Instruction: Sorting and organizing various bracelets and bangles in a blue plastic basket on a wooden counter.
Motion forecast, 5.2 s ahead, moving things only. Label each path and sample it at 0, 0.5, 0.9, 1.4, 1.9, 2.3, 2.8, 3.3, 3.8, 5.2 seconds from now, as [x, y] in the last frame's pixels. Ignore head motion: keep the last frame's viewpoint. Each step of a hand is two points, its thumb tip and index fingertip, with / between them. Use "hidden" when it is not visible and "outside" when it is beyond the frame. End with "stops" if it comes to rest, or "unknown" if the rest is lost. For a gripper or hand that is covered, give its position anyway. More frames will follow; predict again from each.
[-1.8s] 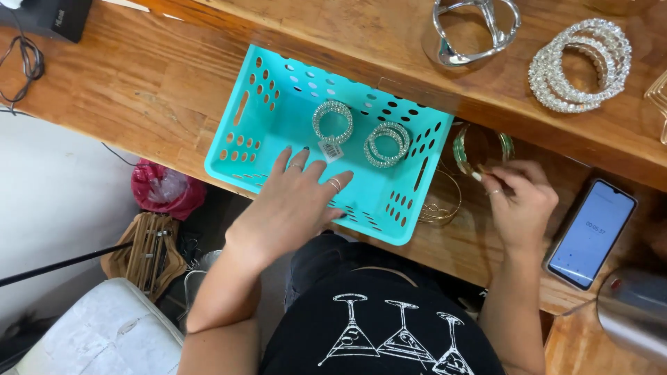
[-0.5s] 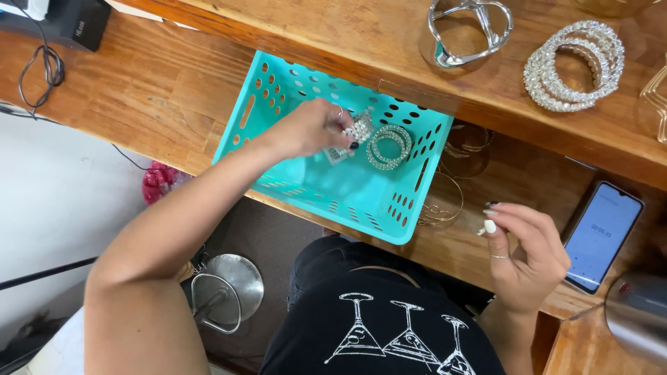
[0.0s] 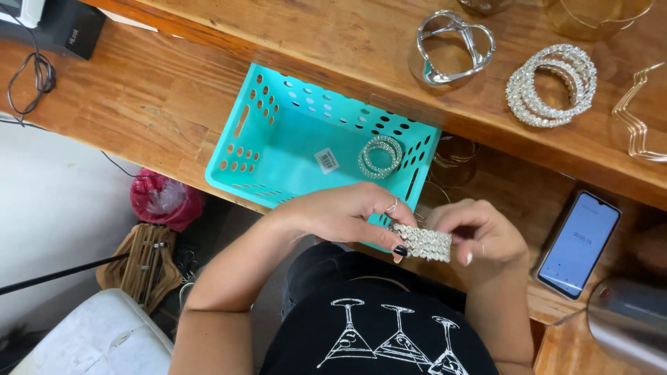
rhinestone coil bracelet: [422, 243] [530, 194] [508, 172] [516, 172] stops
rhinestone coil bracelet: [380, 157] [380, 157] [387, 154] [379, 152] [433, 190] [436, 198] [450, 212] [497, 222] [486, 217] [486, 217]
silver crisscross cuff: [454, 48] [454, 48] [454, 48] [454, 48] [454, 48] [454, 48] [454, 48] [454, 48] [454, 48] [297, 129]
left hand: [408, 249]/[411, 252] [362, 173]/[378, 145] [362, 163]/[368, 164] [367, 162]/[363, 167] [431, 216]/[425, 201] [450, 232]/[433, 214] [451, 249]/[440, 229] [393, 197]/[398, 192] [396, 156]/[389, 110] [276, 136]/[281, 146]
right hand: [451, 261]/[427, 248] [519, 211]/[525, 205] [507, 188]/[517, 167] [555, 246]/[570, 240] [424, 234]/[450, 212] [426, 232]/[438, 218] [432, 239]/[440, 233] [486, 239]/[488, 235] [538, 254]/[538, 249] [533, 262]/[530, 258]

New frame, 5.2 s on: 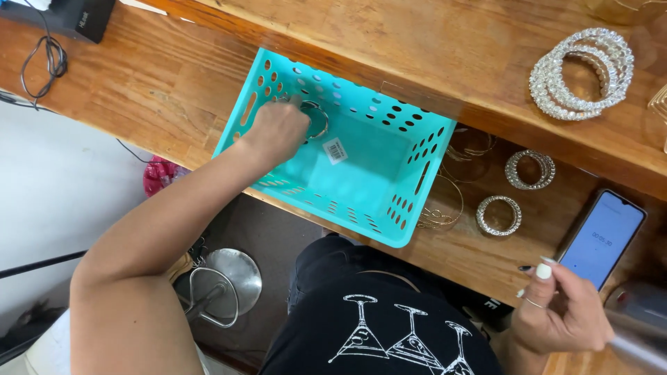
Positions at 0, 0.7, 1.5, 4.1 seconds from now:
rhinestone coil bracelet: [582, 74] [582, 74] [588, 76] [289, 156]
gold zigzag arm cuff: [659, 109] [659, 109] [659, 109] [578, 175]
left hand: [286, 126]/[290, 137] [574, 129]/[581, 115] [551, 116]/[557, 91] [270, 160]/[274, 163]
right hand: [549, 266]/[546, 261] [540, 265]/[535, 266] [524, 247]/[524, 245] [540, 227]/[550, 220]

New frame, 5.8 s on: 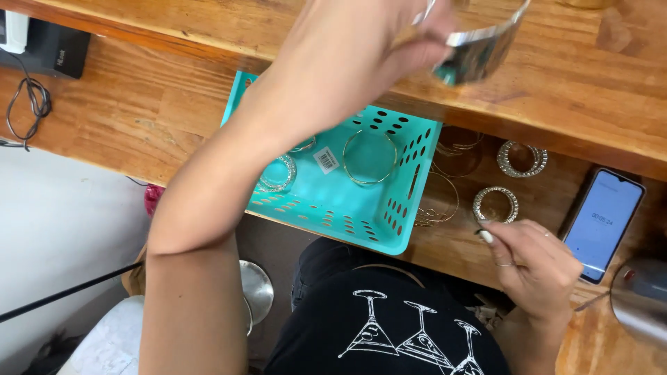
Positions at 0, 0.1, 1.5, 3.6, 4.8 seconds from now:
wide silver perforated cuff: hidden [400, 122] [376, 205] hidden [367, 202]
wide polished gold cuff: [584, 3] [584, 3] outside [323, 178] [323, 178]
gold wire swirl arm cuff: hidden hidden hidden [635, 82] [379, 156]
right hand: [487, 232]/[483, 228] [504, 226]/[505, 221] [587, 13]/[593, 14] [626, 232]/[600, 221] [472, 234]/[480, 214]

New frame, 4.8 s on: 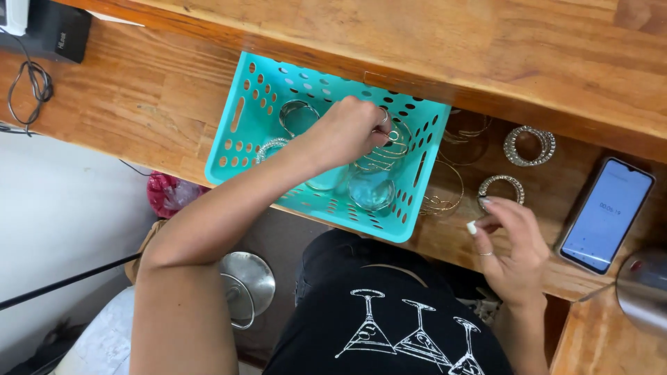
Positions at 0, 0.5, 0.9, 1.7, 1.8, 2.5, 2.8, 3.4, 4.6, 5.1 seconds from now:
rhinestone coil bracelet: [529, 145] [529, 145] [529, 145] [529, 145] [529, 145] [529, 145] [529, 145] [529, 145] [531, 146] [462, 238]
rhinestone coil bracelet: [501, 193] [501, 193] [501, 193] [501, 193] [501, 193] [500, 199] [498, 197] [502, 210] [284, 157] [270, 160]
gold wire swirl arm cuff: [442, 190] [445, 188] [479, 217] [326, 162] stops
left hand: [383, 138]/[382, 140] [385, 166]/[387, 128] [472, 286]/[486, 254] [316, 181]/[308, 193] [317, 184]/[306, 193] [332, 201]/[327, 158] [348, 204]/[339, 156] [462, 255]/[483, 199] [297, 174]/[275, 149] [431, 289]/[456, 250]
right hand: [478, 225]/[487, 205] [439, 208]/[444, 187] [496, 262]/[488, 258] [529, 231]/[519, 230] [524, 230]/[516, 229] [487, 218]/[494, 202] [478, 217]/[492, 205] [518, 239]/[518, 215] [507, 171]/[519, 155] [472, 264]/[469, 258]

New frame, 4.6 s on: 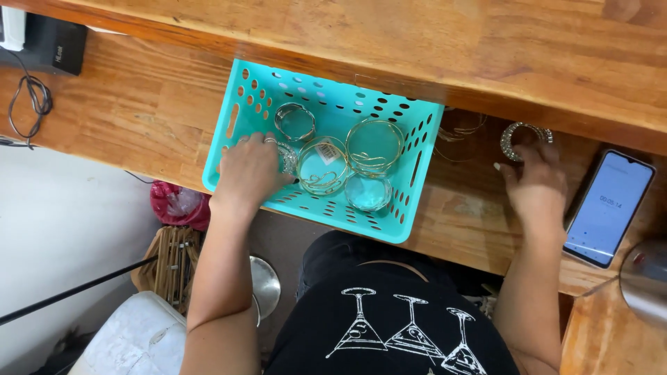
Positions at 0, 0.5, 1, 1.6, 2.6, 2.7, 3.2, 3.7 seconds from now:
rhinestone coil bracelet: [526, 141] [449, 237] [367, 248] [267, 159] [259, 168] stops
rhinestone coil bracelet: [279, 160] [263, 165] [263, 165] hidden hidden hidden hidden hidden
wide silver perforated cuff: [368, 191] [368, 191] [368, 191] [368, 191] [368, 191] [377, 194] [372, 178] [432, 209]
left hand: [293, 177]/[270, 153] [425, 288]/[448, 248] [385, 276]/[396, 203] [268, 176]/[275, 140] [353, 203]/[344, 178] [349, 207]/[350, 216] [349, 194]/[366, 202] [411, 239]/[439, 218]
right hand: [503, 167]/[515, 150] [466, 262]/[463, 255] [401, 264]/[387, 251] [419, 234]/[404, 233] [425, 241]/[423, 231] [428, 243]/[422, 233] [433, 238]/[434, 220] [420, 201]/[437, 171]

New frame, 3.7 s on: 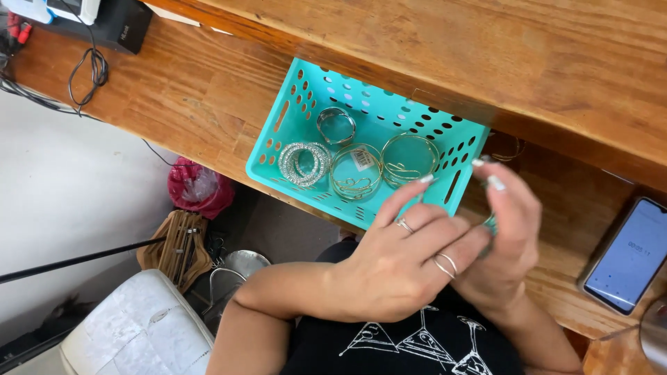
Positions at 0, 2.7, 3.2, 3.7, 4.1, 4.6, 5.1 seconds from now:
silver crisscross cuff: [336, 126] hidden outside stops
wide silver perforated cuff: [487, 222] [558, 34] stops
gold wire swirl arm cuff: [409, 162] [409, 160] [435, 157] [439, 181] [482, 214] [477, 219] [470, 213]
gold wire swirl arm cuff: [354, 176] [354, 176] [354, 176] [354, 176] [354, 176] [358, 164] [366, 147]
left hand: [460, 248]/[488, 232] [392, 175]/[403, 179] [406, 145]/[418, 133] [433, 189]/[421, 150] [478, 248]/[482, 223] [348, 174]/[363, 179] [365, 158]/[373, 141]

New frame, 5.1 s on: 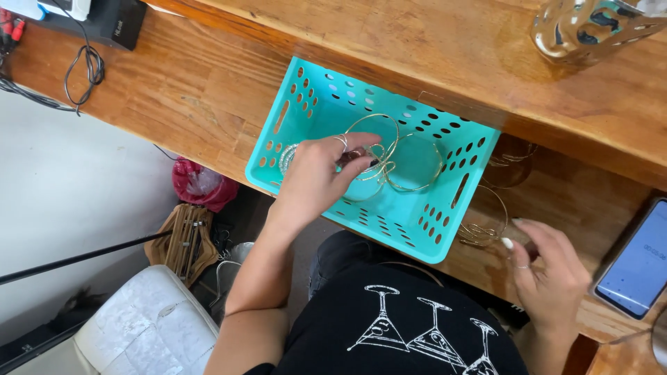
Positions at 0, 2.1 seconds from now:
gold wire swirl arm cuff: [372, 148] [480, 211]
left hand: [371, 160]/[379, 142] [357, 138]/[366, 159]

